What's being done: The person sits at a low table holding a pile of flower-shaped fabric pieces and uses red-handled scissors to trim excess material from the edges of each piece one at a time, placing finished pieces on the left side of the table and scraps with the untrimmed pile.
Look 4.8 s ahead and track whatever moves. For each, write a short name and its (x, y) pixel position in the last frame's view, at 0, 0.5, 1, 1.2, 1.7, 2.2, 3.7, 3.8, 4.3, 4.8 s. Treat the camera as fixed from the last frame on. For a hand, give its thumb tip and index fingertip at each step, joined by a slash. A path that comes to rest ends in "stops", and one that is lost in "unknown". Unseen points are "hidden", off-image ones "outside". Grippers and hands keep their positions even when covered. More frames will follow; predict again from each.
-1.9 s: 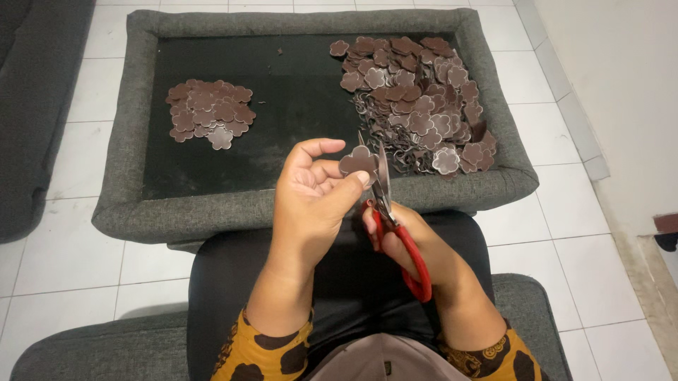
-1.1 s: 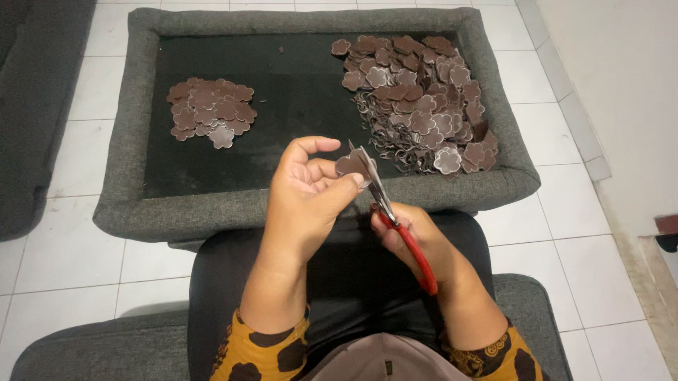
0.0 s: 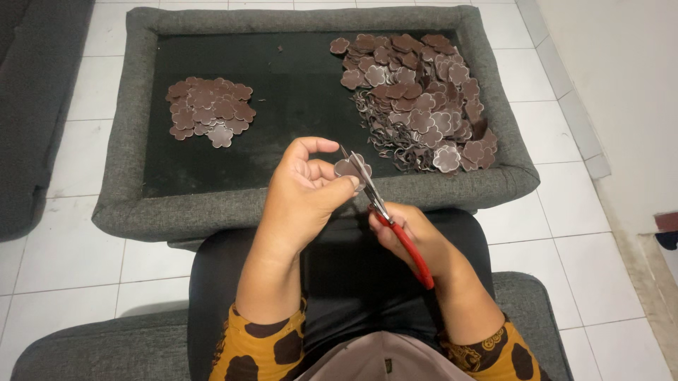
brown flower-shaped fabric piece: (353, 170) (355, 173) (359, 171) (361, 172) (366, 174) (366, 174) (352, 175) (355, 173) (368, 172) (363, 177)
left hand: (353, 179)/(335, 146) (357, 181)/(341, 148) (360, 177)/(347, 149) (364, 181)/(349, 153) (373, 180)/(366, 175) (372, 182)/(367, 172) (358, 183)/(354, 177) (361, 183)/(357, 176) (371, 183)/(364, 172) (370, 185)/(362, 177)
right hand: (376, 232)/(382, 236) (377, 241)/(380, 233) (382, 237)/(376, 231) (384, 241)/(371, 234) (388, 242)/(368, 222) (390, 244)/(373, 228) (370, 249)/(353, 219) (372, 246)/(359, 224) (390, 252)/(367, 228) (389, 251)/(373, 226)

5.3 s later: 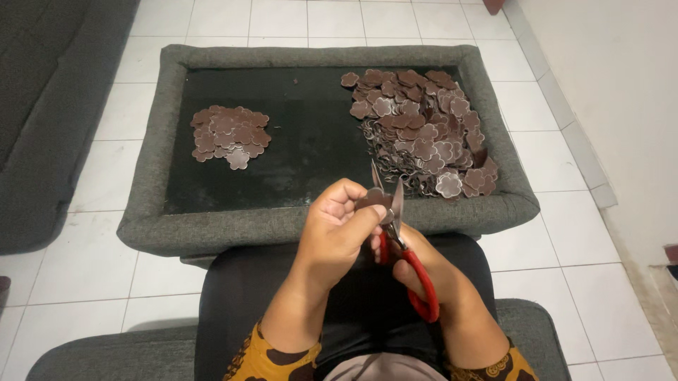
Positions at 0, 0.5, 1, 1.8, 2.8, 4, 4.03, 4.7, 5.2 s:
red-handled scissors: (398, 241) (400, 241) (400, 236) (397, 236) (390, 228) (387, 228) (387, 228) (386, 233) (387, 234)
brown flower-shaped fabric piece: (374, 202) (380, 207) (384, 205) (374, 206) (354, 188) (352, 188) (351, 188) (347, 193) (347, 194)
left hand: (380, 209)/(377, 207) (384, 212)/(384, 211) (387, 208)/(384, 214) (373, 204)/(378, 203) (362, 188)/(363, 187) (359, 190)/(363, 186) (359, 191)/(363, 186) (360, 195)/(360, 193) (361, 197)/(359, 195)
right hand: (403, 268)/(370, 241) (400, 268)/(372, 236) (396, 255)/(378, 244) (389, 255)/(384, 250) (386, 239)/(379, 245) (383, 244)/(376, 246) (384, 244)/(375, 247) (380, 250)/(377, 251) (378, 250)/(385, 254)

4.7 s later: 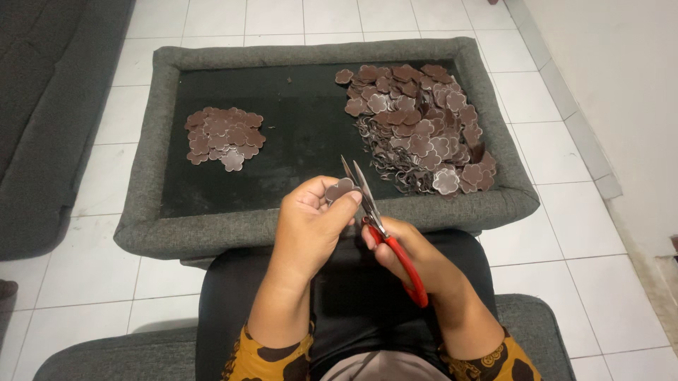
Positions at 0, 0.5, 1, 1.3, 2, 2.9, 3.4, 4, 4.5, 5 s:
left hand: (355, 195)/(355, 193) (355, 196)/(354, 195) (354, 199)/(356, 198) (356, 200)/(355, 199) (350, 191)/(353, 189) (354, 195)/(345, 180) (354, 198)/(340, 179) (352, 197)/(336, 178) (353, 198)/(341, 181) (358, 201)/(349, 185)

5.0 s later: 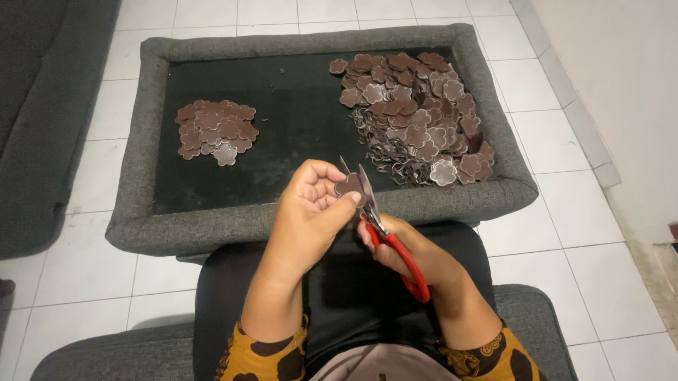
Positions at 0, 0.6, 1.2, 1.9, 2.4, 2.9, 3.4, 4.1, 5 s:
brown flower-shaped fabric piece: (351, 189) (354, 188) (357, 195) (367, 201) (365, 197) (361, 197) (359, 195) (356, 196) (355, 199)
left hand: (354, 195)/(344, 178) (358, 191)/(347, 174) (361, 198)/(358, 192) (372, 205)/(367, 198) (369, 199)/(365, 202) (363, 198)/(362, 191) (358, 195)/(361, 190) (353, 188)/(356, 190) (354, 193)/(355, 195)
right hand: (375, 254)/(368, 249) (382, 249)/(369, 246) (390, 256)/(379, 254) (391, 251)/(372, 246) (376, 243)/(373, 239) stops

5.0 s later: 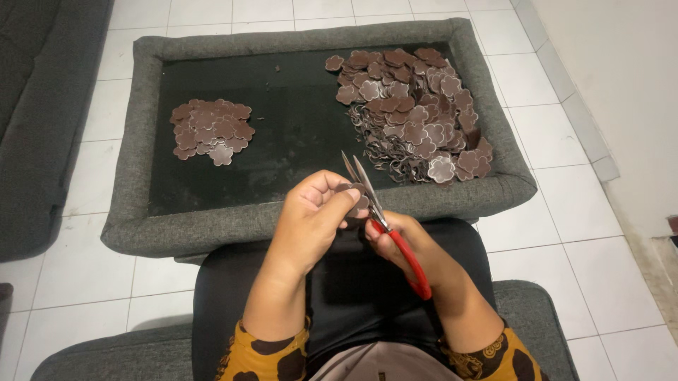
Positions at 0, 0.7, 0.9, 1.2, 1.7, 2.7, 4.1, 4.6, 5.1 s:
red-handled scissors: (383, 223) (380, 223) (385, 215) (390, 208) (380, 230) (380, 231) (389, 233) (389, 227) (387, 225)
brown flower-shaped fabric piece: (353, 198) (347, 194) (341, 186) (340, 182) (347, 182) (350, 185) (361, 198) (369, 199) (368, 197)
left hand: (351, 192)/(352, 194) (350, 188)/(352, 189) (347, 189)/(350, 187) (344, 182)/(352, 180) (347, 192)/(343, 168) (352, 194)/(333, 173) (361, 207)/(362, 203) (373, 205)/(365, 205) (371, 201)/(364, 203)
right hand: (374, 238)/(374, 246) (375, 234)/(375, 243) (376, 219)/(375, 237) (378, 224)/(370, 228) (380, 251)/(365, 249) (375, 252)/(373, 253) (385, 257)/(372, 250) (383, 251)/(367, 238) (383, 243)/(376, 243)

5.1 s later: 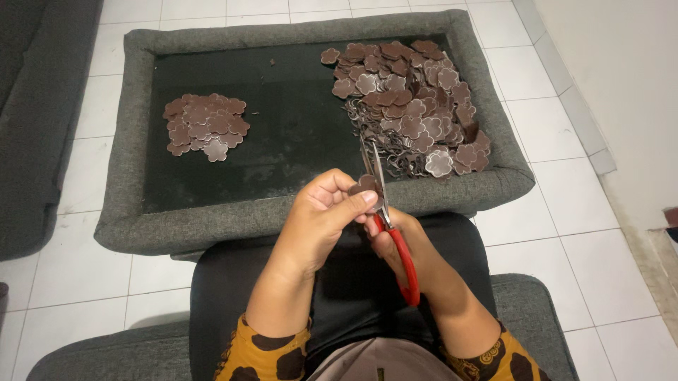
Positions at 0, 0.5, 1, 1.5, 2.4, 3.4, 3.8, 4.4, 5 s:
red-handled scissors: (385, 220) (388, 207) (426, 176) (404, 183) (373, 219) stops
brown flower-shaped fabric piece: (366, 192) (358, 185) (362, 187) (340, 169) (343, 176) (340, 175) stops
left hand: (369, 196)/(361, 198) (360, 187)/(357, 184) (360, 198)/(361, 189) (340, 176)/(341, 171) (343, 182)/(344, 177) (347, 181)/(342, 185) (349, 177)/(345, 182) stops
right hand: (381, 238)/(374, 239) (382, 223)/(377, 230) (376, 196)/(387, 184) (368, 201)/(380, 197) (370, 238)/(357, 238) (368, 240)/(354, 235) (367, 237)/(353, 233) (365, 230)/(354, 232) (366, 232)/(363, 238)

